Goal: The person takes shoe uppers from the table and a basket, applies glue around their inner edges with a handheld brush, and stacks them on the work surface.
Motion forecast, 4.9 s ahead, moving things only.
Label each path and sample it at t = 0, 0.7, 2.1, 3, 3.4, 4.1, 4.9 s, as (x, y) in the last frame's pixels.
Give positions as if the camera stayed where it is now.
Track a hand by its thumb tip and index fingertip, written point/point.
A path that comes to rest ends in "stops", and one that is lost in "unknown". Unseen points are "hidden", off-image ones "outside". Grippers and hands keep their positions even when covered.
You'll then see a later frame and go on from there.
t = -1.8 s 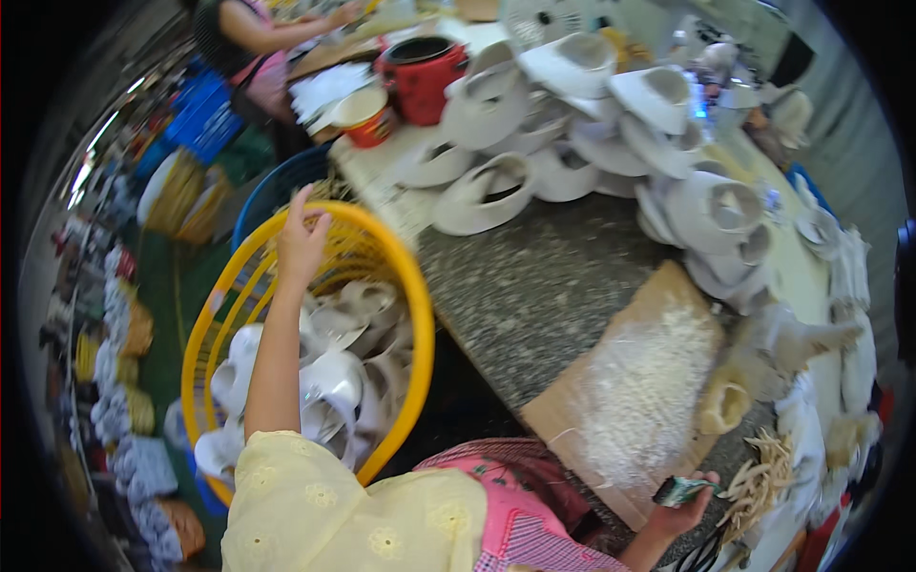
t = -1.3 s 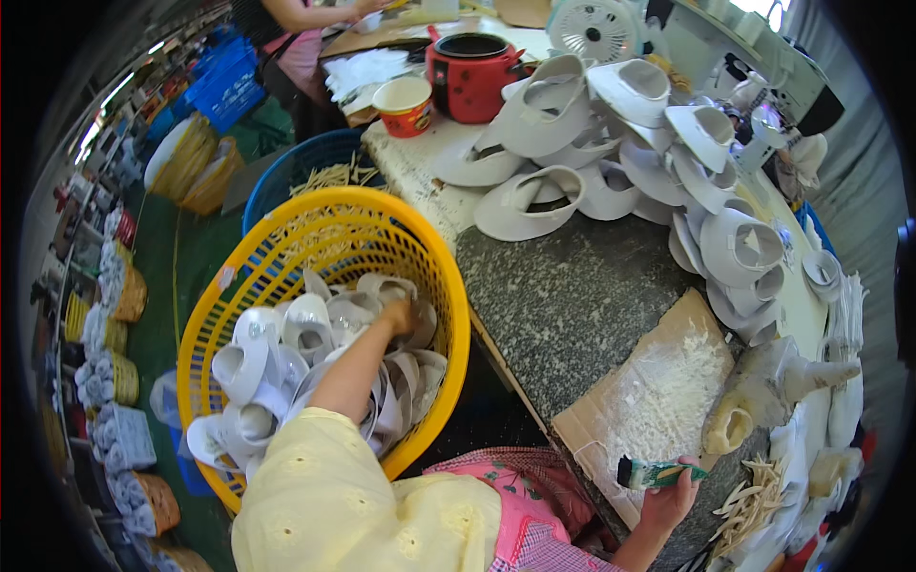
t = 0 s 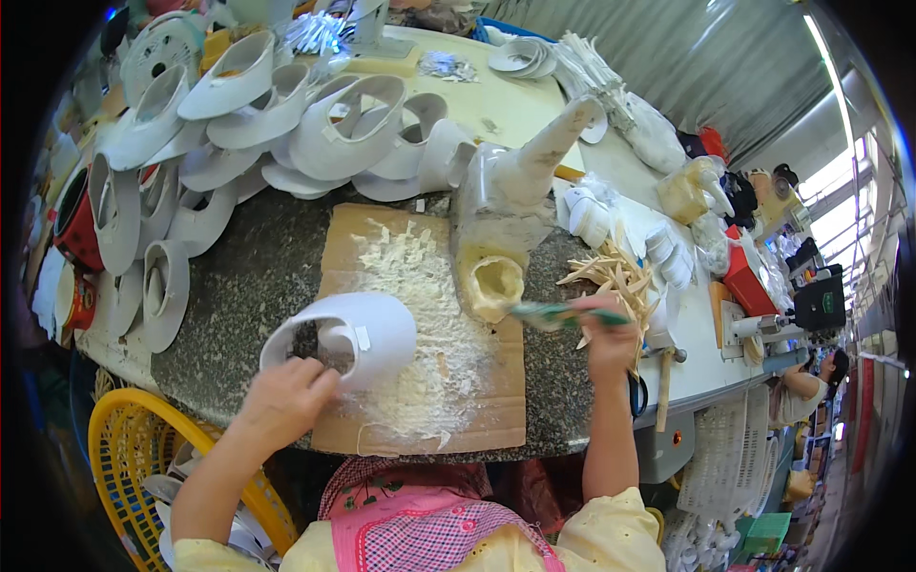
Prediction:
green-handled glue brush: (561, 313) (424, 344) (392, 407) (533, 294) (531, 338) (415, 382) (424, 397)
white shoe upper: (343, 340) (361, 343) (335, 316) (325, 305) (332, 353) (355, 352) (342, 358)
left hand: (333, 398)/(331, 386) (343, 388)/(341, 378) (255, 296)/(341, 304) (369, 373)/(369, 339) (360, 326)/(361, 309) (263, 298)/(366, 307) (267, 364)/(272, 367)
right hand: (586, 305)/(587, 297) (431, 338)/(420, 325) (414, 380)/(399, 372) (537, 293)/(538, 281) (546, 329)/(544, 319) (435, 375)/(428, 369) (430, 417)/(428, 408)

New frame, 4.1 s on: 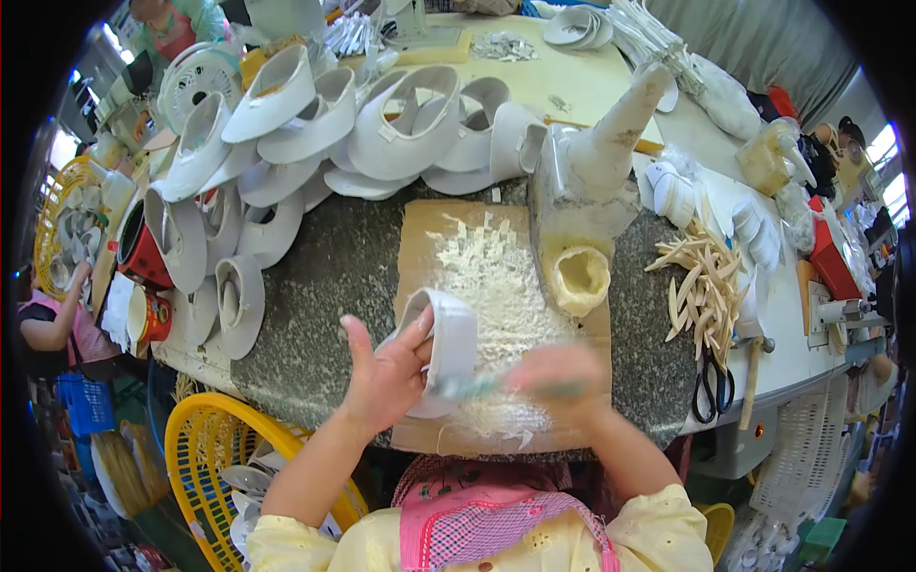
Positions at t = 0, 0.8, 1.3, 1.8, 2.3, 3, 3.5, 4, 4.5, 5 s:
green-handled glue brush: (494, 386) (504, 399) (501, 382) (527, 425) (596, 281) (516, 316) (538, 362) (489, 297) (511, 344) (437, 346)
white shoe upper: (437, 350) (423, 357) (430, 348) (453, 358) (434, 334) (469, 277) (452, 281) (467, 311) (458, 320) (444, 335)
left hand: (334, 309)/(445, 307) (346, 367)/(352, 369) (369, 376)/(371, 360) (399, 395)/(414, 372) (352, 356)/(368, 344) (435, 265)/(459, 196) (412, 319)/(424, 294) (497, 409)/(499, 388) (473, 417)/(478, 393) (446, 424)/(454, 405)
right hand: (515, 379)/(507, 374) (510, 418)/(508, 411) (491, 392)/(467, 390) (541, 423)/(536, 420) (616, 282)/(615, 279) (525, 333)/(521, 321) (567, 338)/(554, 339) (496, 298)/(493, 288) (509, 325)/(510, 318) (459, 354)/(441, 352)

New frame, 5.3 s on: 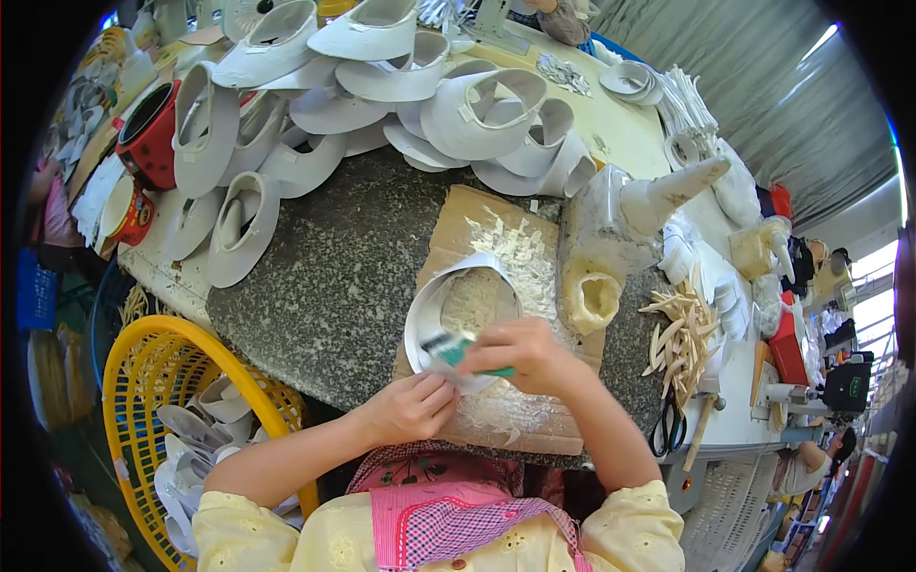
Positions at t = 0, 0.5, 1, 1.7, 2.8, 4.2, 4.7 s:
green-handled glue brush: (461, 355) (499, 352) (552, 408) (559, 394) (578, 394) (573, 383) (561, 419)
white shoe upper: (458, 317) (463, 322) (494, 244) (503, 91) (502, 99) stops
white shoe upper: hidden hidden hidden hidden (171, 370) (381, 306) (381, 306)
left hand: (438, 409)/(454, 393) (439, 408)/(446, 398) (447, 229)/(456, 219) (440, 105)/(437, 108) (177, 404)/(158, 387) (437, 93)/(431, 85) (496, 402)/(525, 376)
right hand: (491, 368)/(473, 363) (502, 369)/(494, 360) (572, 397)/(567, 394) (586, 391)/(577, 385) (604, 388)/(599, 386) (596, 374)/(583, 379) (580, 402)/(572, 406)

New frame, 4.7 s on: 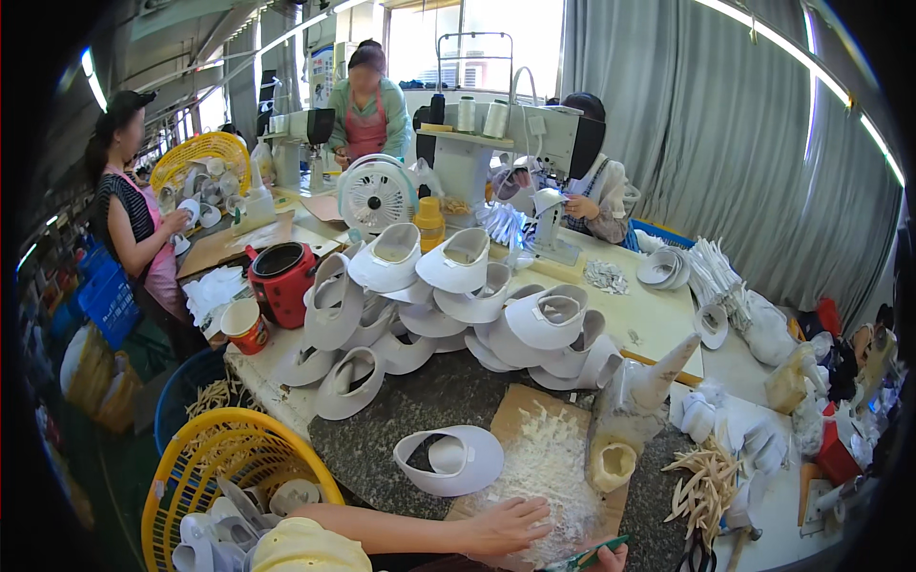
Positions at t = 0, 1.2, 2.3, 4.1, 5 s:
green-handled glue brush: (584, 558) (605, 541) (607, 543) stops
left hand: (529, 541)/(554, 521) (525, 569)/(558, 539) (536, 566)/(565, 541) (409, 435)/(491, 433) outside/(525, 533)
right hand: (602, 544)/(595, 547) (622, 533)/(614, 529) (629, 533)/(616, 533) (639, 535)/(627, 536) (638, 528)/(627, 529)

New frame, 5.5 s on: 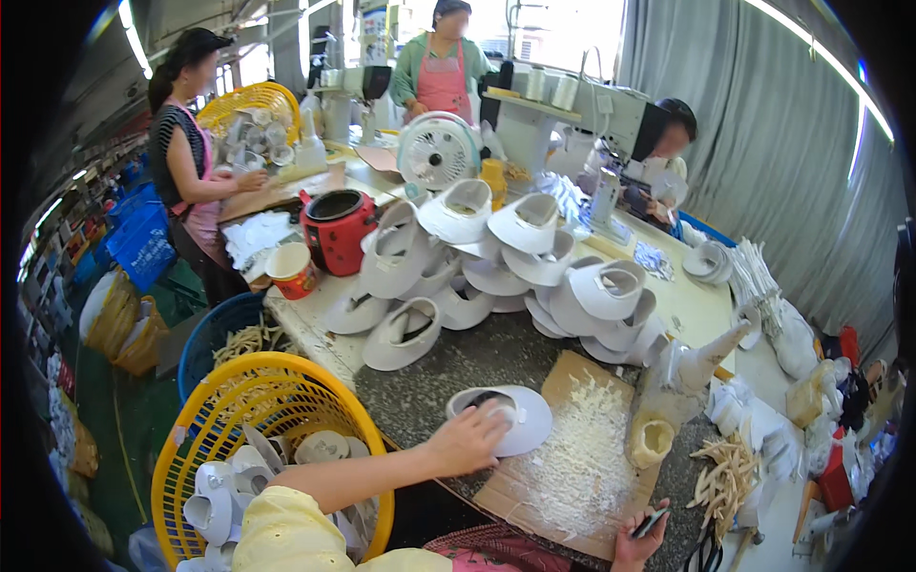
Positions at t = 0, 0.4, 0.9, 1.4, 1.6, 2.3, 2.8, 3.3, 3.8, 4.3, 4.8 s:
green-handled glue brush: (648, 523) (680, 466) (687, 464) (586, 452) (598, 430) (700, 460) (600, 455) (591, 462) (674, 459) (687, 472) (616, 467)
white shoe upper: (501, 419) (498, 370) (526, 446) (528, 448) (530, 448) (522, 433) (527, 428) (517, 426) (526, 423) (504, 440) (538, 458)
left hand: (495, 465)/(507, 431) (512, 429)/(509, 400) (511, 481)/(526, 456) (514, 472)/(522, 455) (510, 473)/(512, 459) (535, 459)/(534, 445) (520, 389)/(552, 425) (497, 380)/(538, 415) (558, 412)/(548, 426) (545, 463)/(553, 424) (532, 389)/(570, 428)
right hand: (670, 517)/(666, 510) (685, 468)/(692, 459) (697, 465)/(701, 457) (590, 454)/(590, 444) (596, 445)/(596, 434) (694, 466)/(694, 458) (599, 462)/(601, 450) (593, 459)/(595, 446) (677, 457)/(681, 451) (686, 473)/(690, 466) (620, 468)/(626, 456)

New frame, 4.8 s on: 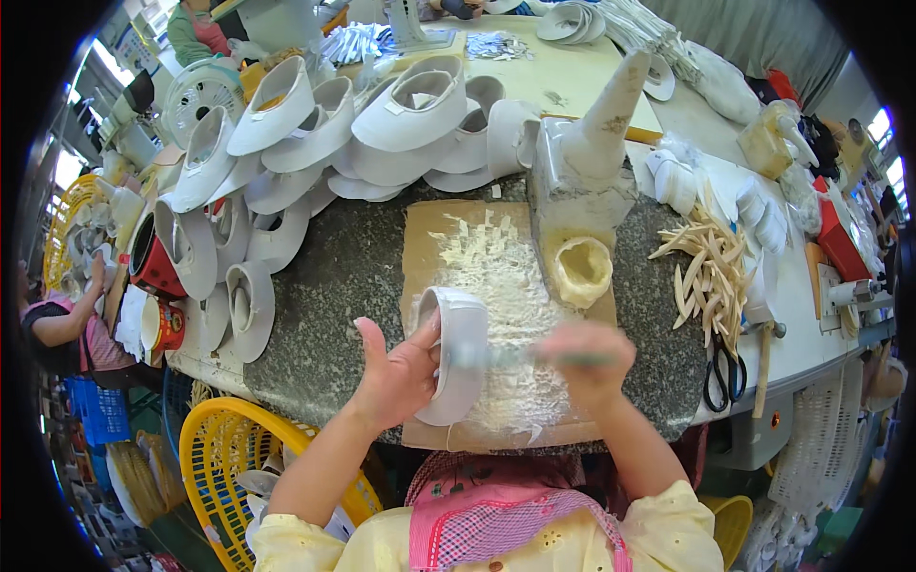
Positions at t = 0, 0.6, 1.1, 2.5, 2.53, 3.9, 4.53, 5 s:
green-handled glue brush: (527, 356) (525, 387) (525, 390) (512, 374) (528, 373) (626, 288) (629, 333) (512, 362)
white shoe upper: (449, 355) (462, 343) (449, 324) (417, 364) (423, 365) (388, 306) (436, 306) (495, 290)
left hand: (345, 315)/(456, 308) (455, 303)/(496, 304) (367, 320)/(364, 309) (360, 399)/(357, 383) (362, 403)/(358, 386) (332, 319)/(341, 304) (383, 298)/(394, 276) (468, 289)/(482, 267)
right hand: (537, 351)/(533, 335) (533, 391)/(527, 380) (537, 408)/(538, 397) (524, 387)/(505, 381) (538, 382)/(521, 376) (636, 290)/(640, 274) (645, 328)/(643, 314) (508, 352)/(502, 341)

